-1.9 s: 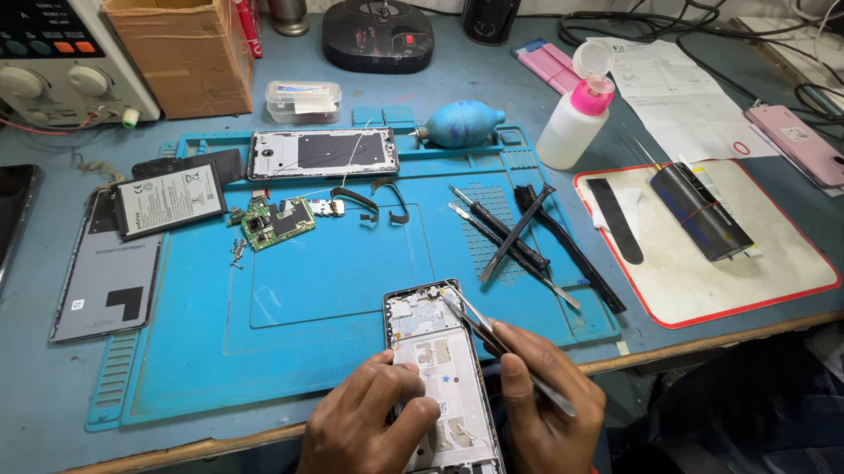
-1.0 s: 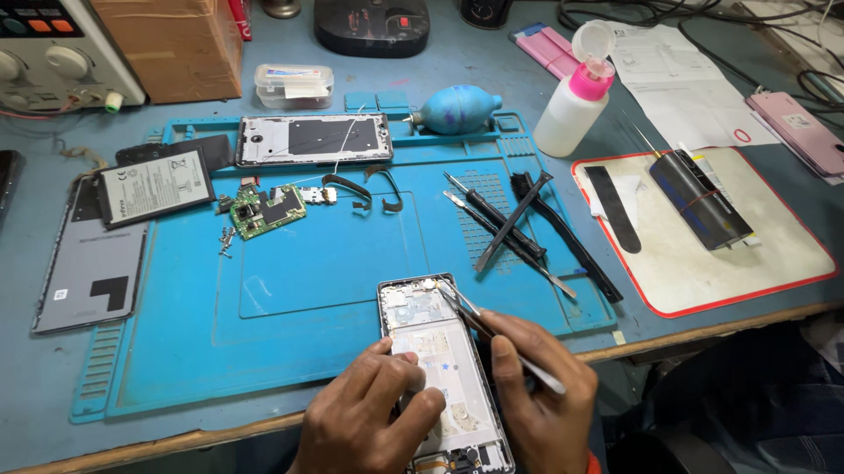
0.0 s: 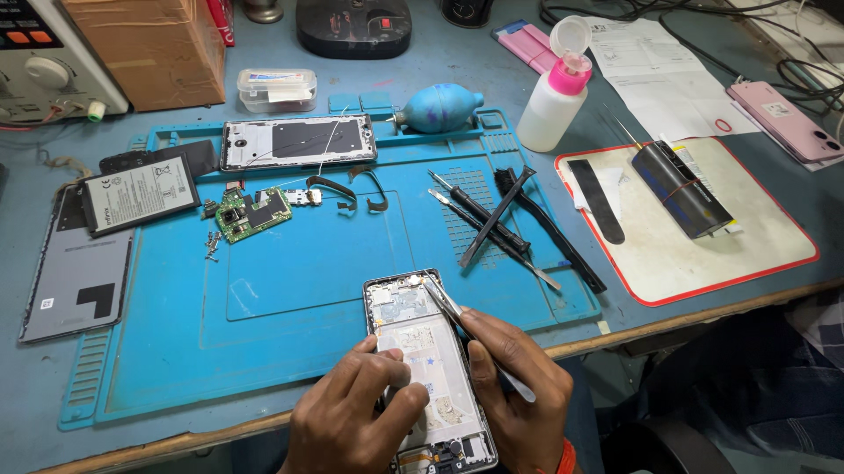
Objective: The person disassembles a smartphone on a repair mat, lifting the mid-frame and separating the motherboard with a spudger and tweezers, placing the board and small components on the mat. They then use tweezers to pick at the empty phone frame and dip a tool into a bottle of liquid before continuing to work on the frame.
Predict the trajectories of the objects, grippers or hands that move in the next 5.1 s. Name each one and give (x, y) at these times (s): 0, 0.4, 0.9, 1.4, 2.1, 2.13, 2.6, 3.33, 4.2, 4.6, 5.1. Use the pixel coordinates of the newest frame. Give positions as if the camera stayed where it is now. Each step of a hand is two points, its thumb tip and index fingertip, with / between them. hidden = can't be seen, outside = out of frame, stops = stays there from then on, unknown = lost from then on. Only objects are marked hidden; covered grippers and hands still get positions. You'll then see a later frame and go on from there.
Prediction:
empty phone frame with silver interior and orange flex cable: (425, 367) (423, 367) (423, 367) (423, 367) (419, 365) (419, 365) (419, 367) (419, 368) (426, 362) (297, 345) (275, 289)
metal tweezers: (480, 338) (477, 340) (477, 340) (476, 342) (469, 342) (469, 343) (471, 342) (472, 344) (541, 298) (545, 298) (525, 298)
left hand: (416, 393)/(416, 387) (415, 394)/(416, 389) (417, 393)/(417, 387) (413, 393)/(415, 386) (407, 393)/(406, 387) (407, 393)/(406, 387) (405, 394)/(407, 387) (406, 394)/(405, 390) (428, 417)/(407, 381) (396, 395)/(224, 288) (274, 280)/(199, 223)
right hand: (470, 342)/(470, 313) (469, 345)/(468, 314) (470, 347)/(467, 315) (468, 353)/(465, 317) (461, 355)/(458, 315) (460, 354)/(458, 315) (461, 353)/(461, 316) (459, 354)/(458, 318) (534, 305)/(539, 282) (555, 296)/(537, 286) (541, 298)/(521, 285)

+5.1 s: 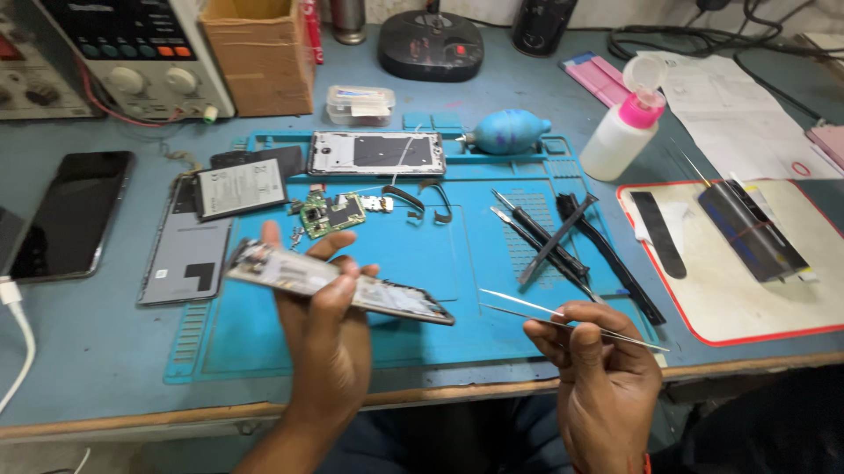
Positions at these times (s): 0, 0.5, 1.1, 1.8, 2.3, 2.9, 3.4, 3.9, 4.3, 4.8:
empty phone frame with silver interior and orange flex cable: (336, 286) (401, 259) (403, 263) (399, 264) (377, 256) (367, 253) stops
metal tweezers: (574, 324) (567, 265) (533, 269) (520, 259) (531, 264) (541, 269) stops
left hand: (339, 277)/(276, 219) (327, 220)/(406, 191) (313, 237)/(395, 194) (375, 238)/(402, 212) (382, 237)/(373, 200) (393, 236)/(350, 195) (394, 239)/(352, 198) (392, 238)/(363, 200) stops
right hand: (591, 326)/(570, 311) (594, 263)/(574, 260) (535, 267)/(522, 265) (529, 256)/(517, 254) (538, 262)/(530, 258) (532, 268)/(535, 262) (526, 269)/(529, 263) (526, 265)/(528, 264) (526, 262)/(527, 262) (534, 261)/(535, 260)

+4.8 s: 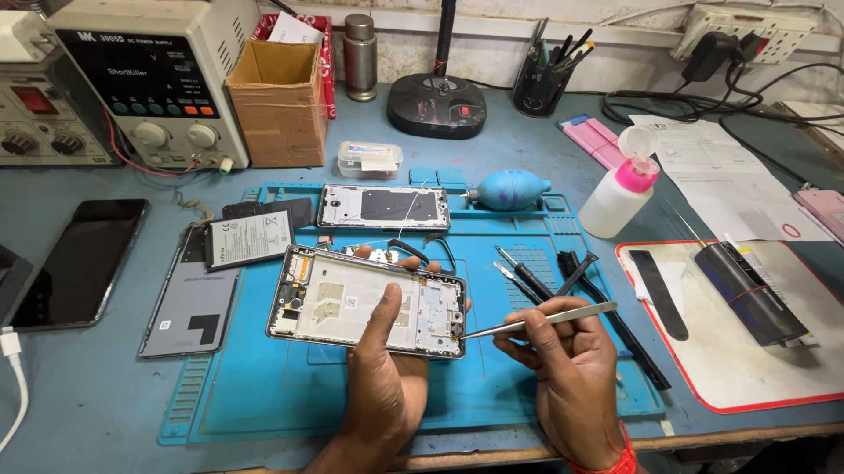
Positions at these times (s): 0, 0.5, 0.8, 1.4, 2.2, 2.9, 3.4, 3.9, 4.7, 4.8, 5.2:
empty phone frame with silver interior and orange flex cable: (368, 303) (368, 302) (369, 302) (371, 303) (416, 357) (476, 376) (458, 447) (462, 448) stops
metal tweezers: (539, 321) (551, 318) (551, 318) (551, 319) (553, 318) (550, 319) (542, 320) (530, 337) (539, 400) (535, 409) (542, 394)
left hand: (394, 289)/(371, 251) (395, 289)/(373, 248) (394, 289)/(371, 248) (397, 292)/(372, 248) (515, 419)/(406, 287) (483, 393)/(446, 316) outside/(441, 471) outside (463, 462)/(445, 470) stops
right hand: (535, 314)/(536, 313) (547, 314)/(548, 305) (546, 315)/(543, 306) (545, 315)/(544, 307) (547, 317)/(545, 307) (541, 317)/(538, 308) (530, 317)/(531, 306) (525, 335)/(522, 317) (516, 407)/(520, 398) (513, 414)/(519, 406) (520, 400)/(521, 389)

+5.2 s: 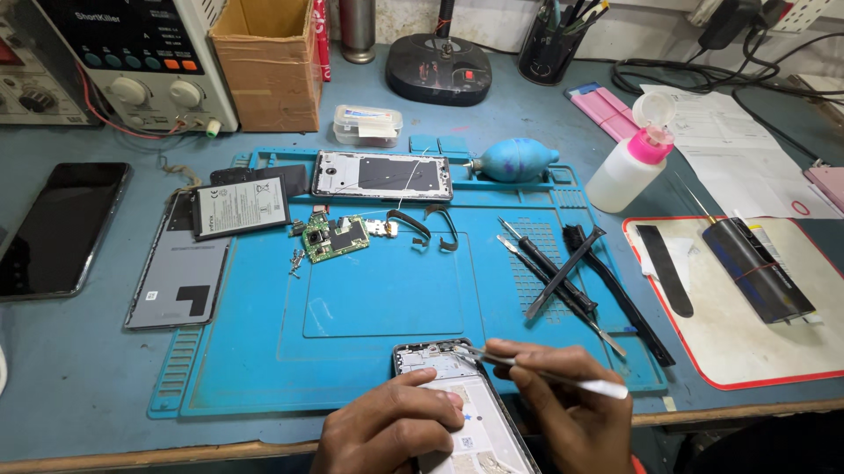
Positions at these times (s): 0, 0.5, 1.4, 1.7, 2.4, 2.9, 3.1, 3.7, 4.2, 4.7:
empty phone frame with silver interior and orange flex cable: (462, 425) (463, 428) (459, 429) (460, 431) (455, 431) (417, 407) (409, 410) (374, 401) (396, 365) (396, 366)
metal tweezers: (541, 369) (544, 358) (550, 361) (549, 349) (546, 343) (541, 341) (537, 350) (545, 353) (563, 358) (576, 368)
left hand: (462, 435)/(439, 441) (463, 441)/(442, 447) (453, 437)/(433, 440) (459, 459)/(436, 459) (453, 468)/(433, 465) (404, 399)/(378, 347) (408, 386)/(370, 338) (456, 405)/(312, 328) (404, 425)/(367, 316) (402, 427)/(370, 315)
right hand: (518, 374)/(519, 364) (518, 359)/(519, 350) (525, 362)/(528, 351) (531, 346)/(533, 337) (530, 342)/(530, 332) (520, 341)/(520, 334) (514, 351)/(514, 342) (524, 350)/(527, 336) (550, 358)/(552, 346) (561, 367)/(563, 356)

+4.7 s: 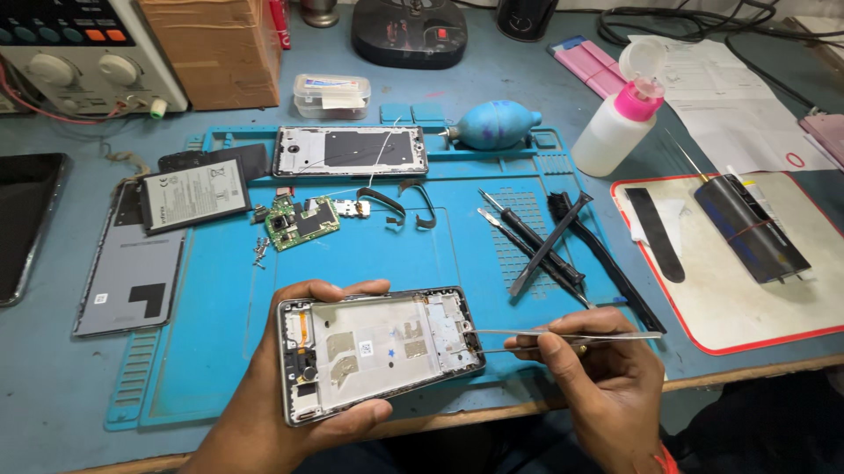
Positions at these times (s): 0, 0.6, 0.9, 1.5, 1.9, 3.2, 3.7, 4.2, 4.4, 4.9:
empty phone frame with silver interior and orange flex cable: (380, 352) (377, 345) (373, 343) (369, 339) (361, 335) (347, 278) (344, 286) (340, 317) (341, 330) (291, 340)
metal tweezers: (567, 338) (566, 343) (564, 347) (563, 333) (560, 325) (540, 286) (529, 278) (526, 284) (526, 278) (615, 292)
left hand: (390, 412)/(349, 301) (386, 399)/(342, 298) (386, 392)/(337, 296) (379, 375)/(328, 289) (366, 370)/(317, 286) (274, 266)/(322, 237) (338, 329)/(306, 219) (296, 244)/(403, 241) (290, 295)/(394, 253) (320, 275)/(392, 195)
right hand: (551, 339)/(554, 328) (547, 342)/(548, 335) (543, 348)/(547, 338) (548, 335)/(548, 327) (548, 325)/(550, 319) (551, 279)/(537, 269) (541, 273)/(525, 264) (539, 281)/(523, 271) (539, 276)/(524, 264) (606, 293)/(585, 277)

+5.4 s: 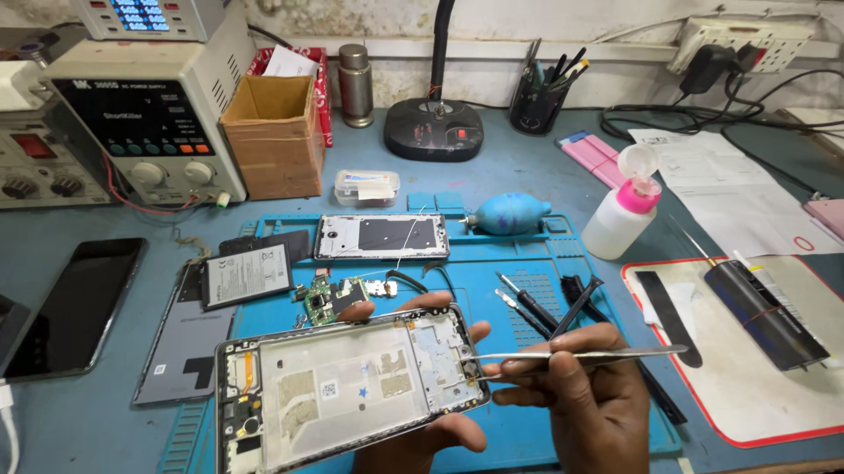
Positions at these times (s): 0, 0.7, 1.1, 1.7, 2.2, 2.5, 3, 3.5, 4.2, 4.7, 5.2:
empty phone frame with silver interior and orange flex cable: (353, 387) (355, 394) (362, 398) (346, 401) (342, 400) (342, 399) (345, 407) stops
metal tweezers: (575, 355) (598, 372) (592, 367) (593, 395) (589, 409) (591, 420) (601, 409) (591, 419) (601, 416) (588, 416) (594, 413)
left hand: (382, 425)/(432, 325) (352, 410)/(414, 326) (427, 441)/(428, 312) (457, 445)/(402, 320) (443, 444)/(394, 320) (456, 441)/(388, 323) (321, 360)/(380, 306) (390, 408)/(403, 316) (355, 354)/(406, 307) (473, 432)/(407, 320) (468, 447)/(397, 323)
right hand: (568, 355)/(557, 346) (565, 372)/(563, 362) (553, 375)/(551, 365) (545, 391)/(558, 379) (546, 397)/(557, 386) (548, 404)/(562, 391) (552, 399)/(565, 383) (544, 404)/(557, 391) (552, 402)/(566, 389) (534, 400)/(553, 388) (555, 401)/(566, 386)

